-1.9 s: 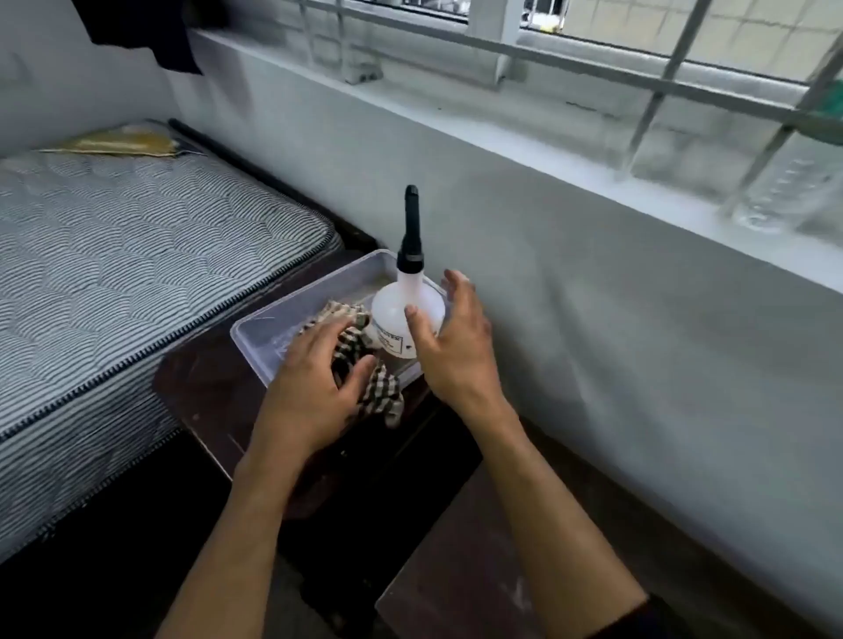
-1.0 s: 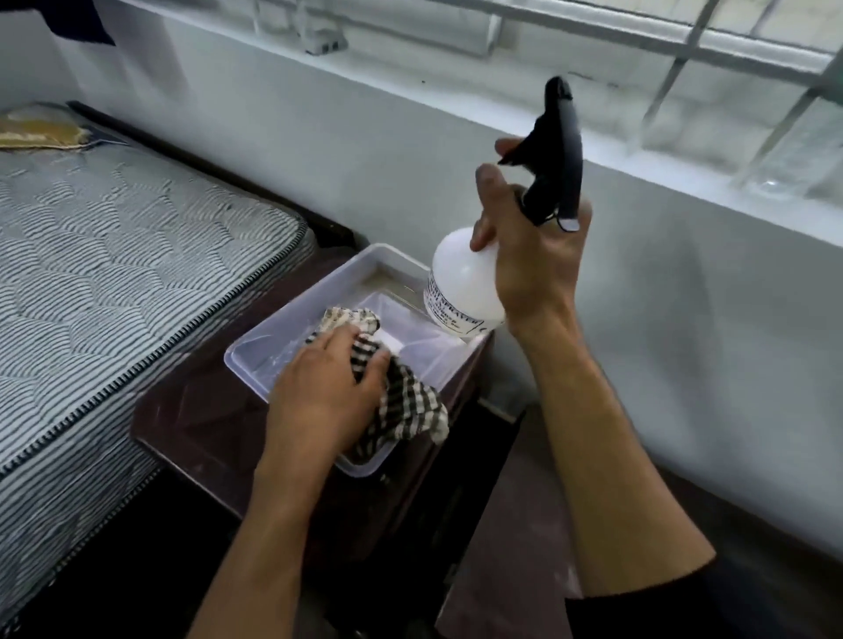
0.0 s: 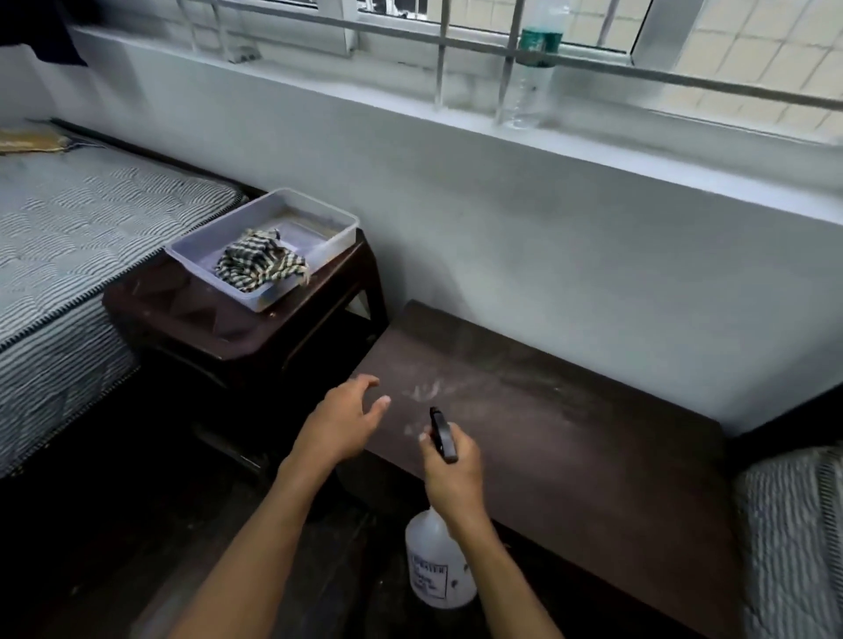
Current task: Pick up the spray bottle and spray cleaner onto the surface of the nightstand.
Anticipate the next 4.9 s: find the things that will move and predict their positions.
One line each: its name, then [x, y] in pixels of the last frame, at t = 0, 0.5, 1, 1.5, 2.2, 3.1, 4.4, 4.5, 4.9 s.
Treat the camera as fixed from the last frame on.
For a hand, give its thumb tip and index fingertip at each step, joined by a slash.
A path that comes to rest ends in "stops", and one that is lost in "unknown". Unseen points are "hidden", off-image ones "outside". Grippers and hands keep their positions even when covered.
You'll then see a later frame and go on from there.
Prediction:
white spray bottle with black trigger: [439, 543] [400, 597] [445, 611] [480, 597] outside [495, 633] outside outside outside
left hand: [388, 396]/[376, 375] [370, 432]/[364, 407] [424, 467]/[417, 433] [461, 472]/[457, 437] [494, 507]/[493, 466] [438, 494]/[442, 459] [398, 512]/[424, 455] [401, 510]/[426, 455] [406, 513]/[425, 454]
right hand: [423, 432]/[424, 454] [413, 467]/[407, 496] [474, 476]/[464, 521] [527, 485]/[512, 498] [545, 527]/[538, 528] [543, 519]/[527, 537] [501, 591]/[506, 634] [504, 595]/outside [516, 596]/[511, 634]

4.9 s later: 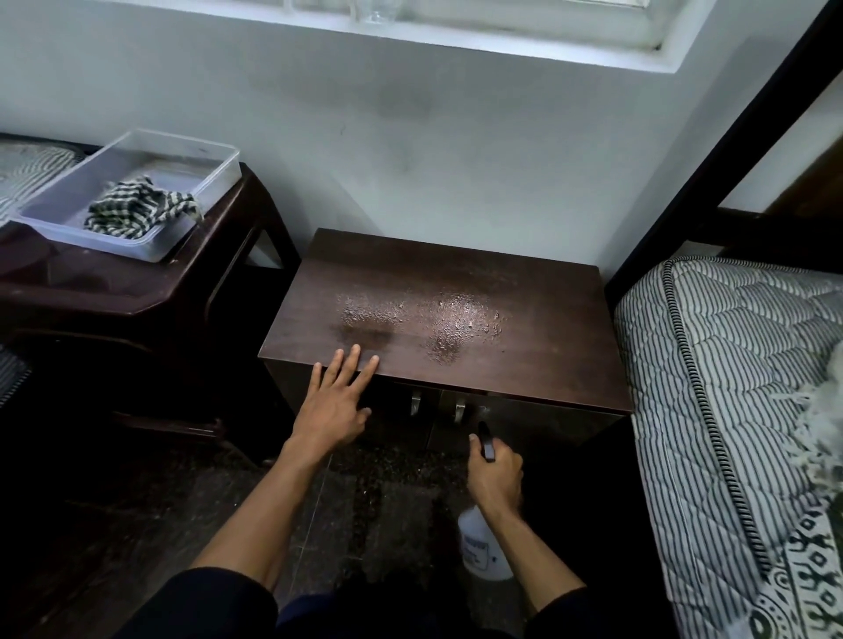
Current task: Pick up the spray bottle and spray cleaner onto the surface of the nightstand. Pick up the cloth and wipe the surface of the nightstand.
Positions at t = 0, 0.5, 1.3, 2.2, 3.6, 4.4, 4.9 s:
white spray bottle with black trigger: [479, 534] [443, 477] [370, 354] [217, 132] [176, 159] stops
black and white checkered cloth: [137, 208] [137, 208] [137, 208] [147, 198] [187, 175] [402, 275] [501, 301]
left hand: [369, 405]/[371, 351] [355, 382]/[352, 346] [261, 259]/[262, 235] [117, 166]/[101, 154] [129, 163]/[110, 142] [346, 263]/[343, 244] [444, 267]/[448, 247]
right hand: [475, 435]/[478, 462] [419, 384]/[428, 409] [325, 258]/[323, 270] outside [185, 130]/[181, 109] [369, 284]/[378, 272] [502, 297]/[516, 287]

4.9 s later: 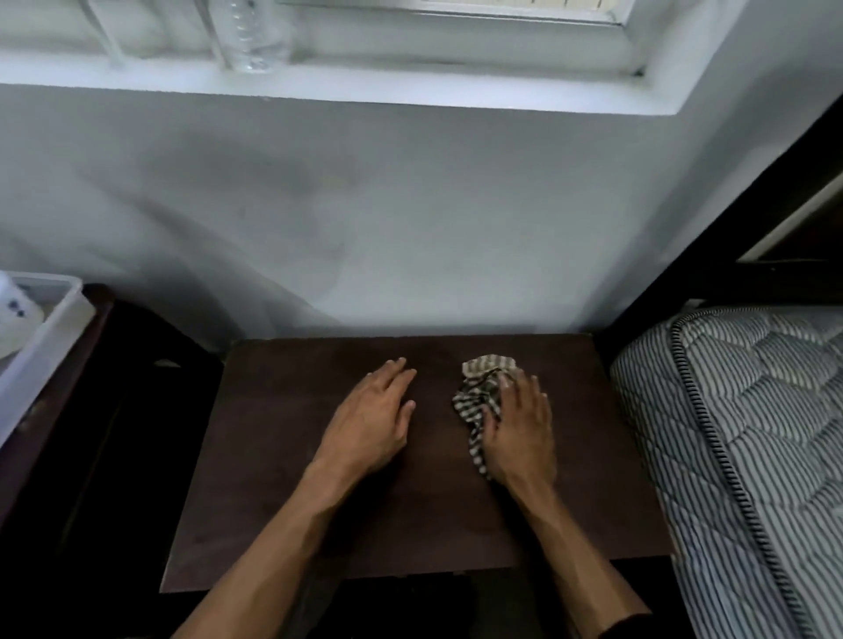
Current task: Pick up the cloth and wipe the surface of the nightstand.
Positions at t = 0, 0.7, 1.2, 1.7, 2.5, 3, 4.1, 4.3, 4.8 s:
black and white checkered cloth: [485, 399] [563, 361] [532, 429] [561, 436] [600, 418] [547, 435] [328, 493] [309, 418] [178, 474]
left hand: [411, 397]/[411, 361] [426, 403]/[419, 370] [411, 422]/[414, 395] [457, 426]/[456, 394] [455, 435]/[460, 397] [370, 454]/[375, 418] [226, 509]/[232, 477] [226, 511]/[226, 479] [76, 472]/[76, 426]
right hand: [488, 410]/[502, 383] [556, 373]/[568, 346] [540, 456]/[543, 428] [564, 454]/[571, 426] [598, 441]/[601, 411] [526, 452]/[545, 432] [343, 510]/[324, 479] [319, 433]/[317, 402] [192, 499]/[189, 462]

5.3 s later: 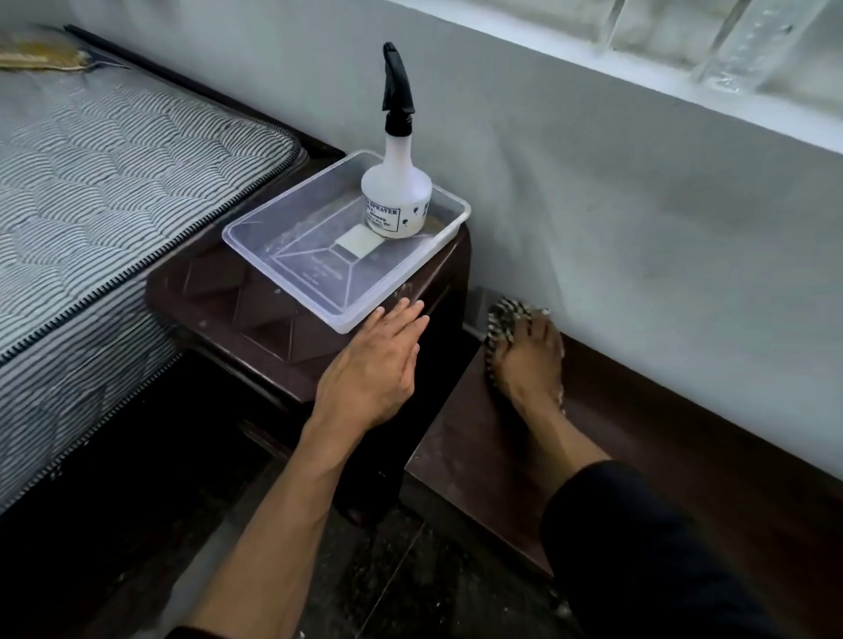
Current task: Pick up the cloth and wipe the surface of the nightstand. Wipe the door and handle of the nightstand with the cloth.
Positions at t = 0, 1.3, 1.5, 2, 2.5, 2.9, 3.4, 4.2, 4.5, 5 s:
black and white checkered cloth: [511, 332] [691, 528] [757, 506] [828, 621] outside [772, 496] [783, 474] [767, 536] outside outside
left hand: [414, 339]/[425, 305] [643, 478]/[640, 437] [692, 474]/[690, 434] [764, 525]/[764, 487] [734, 512]/[733, 476] [647, 426]/[653, 400] [634, 407]/[640, 383] [649, 609]/[664, 565] outside outside/[564, 638]
right hand: [504, 343]/[518, 326] [694, 558]/[698, 523] [767, 524]/[773, 501] outside/[841, 621] outside [776, 522]/[787, 508] [791, 488]/[800, 475] [774, 552]/[798, 525] outside outside

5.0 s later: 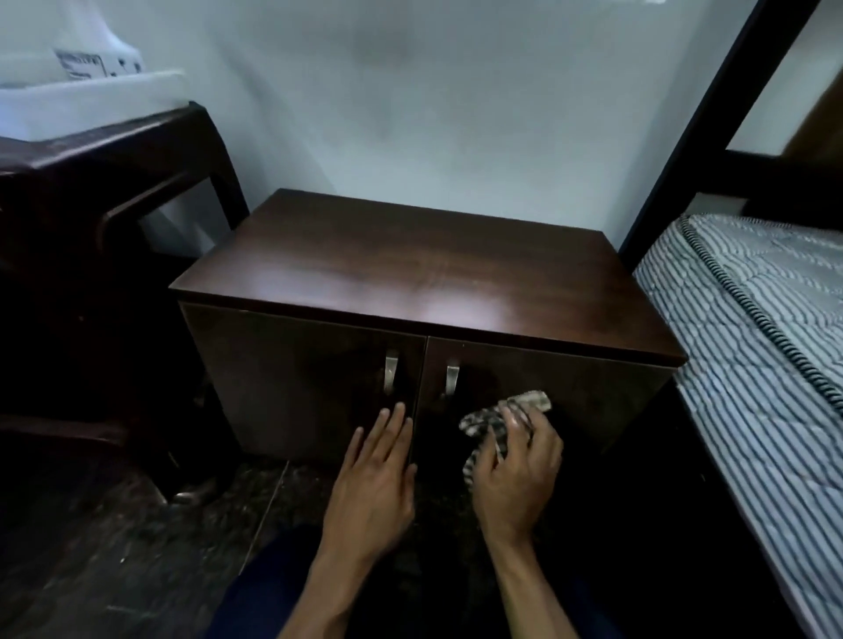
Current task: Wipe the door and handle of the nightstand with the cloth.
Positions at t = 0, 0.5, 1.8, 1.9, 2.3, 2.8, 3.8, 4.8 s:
black and white checkered cloth: [495, 427] [468, 401] [456, 406] [454, 407] [454, 405] [455, 402] [460, 384] [442, 414]
left hand: [411, 463]/[410, 417] [416, 461]/[411, 415] [416, 455]/[410, 413] [415, 456]/[410, 415] [423, 453]/[416, 407] [428, 435]/[425, 390] [395, 424]/[373, 372] [397, 426]/[373, 378]
right hand: [494, 433]/[501, 408] [472, 398]/[485, 381] [466, 396]/[472, 386] [462, 397]/[469, 383] [456, 410]/[459, 387] [458, 411]/[462, 391] [479, 384]/[474, 356] [450, 424]/[437, 404]

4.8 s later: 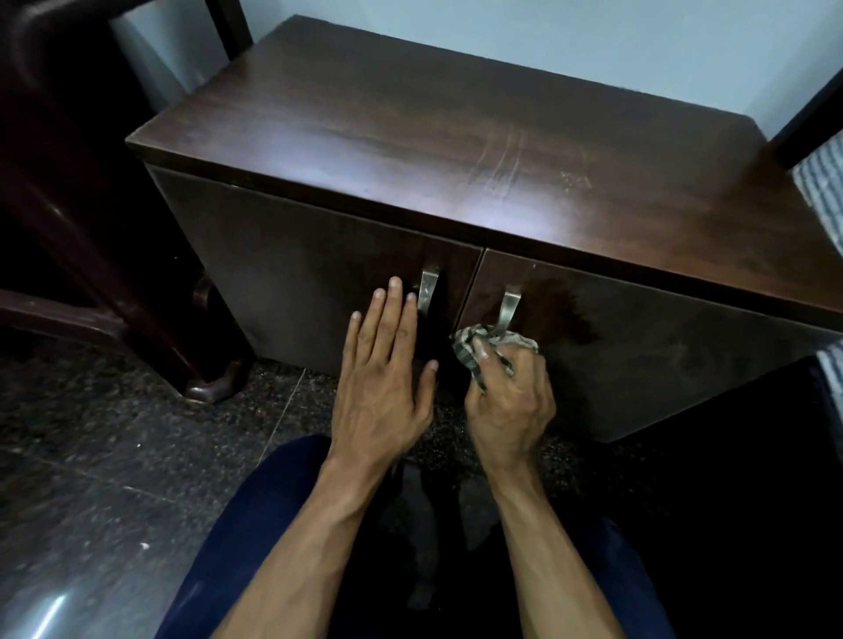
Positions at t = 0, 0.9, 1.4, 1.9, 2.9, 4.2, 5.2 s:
black and white checkered cloth: [485, 349] [521, 333] [513, 337] [506, 330] [519, 298] [438, 328] [478, 311]
left hand: [428, 359]/[403, 296] [428, 358]/[402, 298] [430, 359]/[404, 298] [433, 357]/[404, 298] [384, 341]/[378, 286] [368, 344]/[373, 288] [357, 338]/[355, 281]
right hand: [492, 362]/[480, 336] [497, 353]/[523, 314] [512, 356]/[510, 342] [508, 348]/[512, 323] [538, 297]/[543, 273] [439, 329]/[434, 322] [493, 301]/[489, 299]

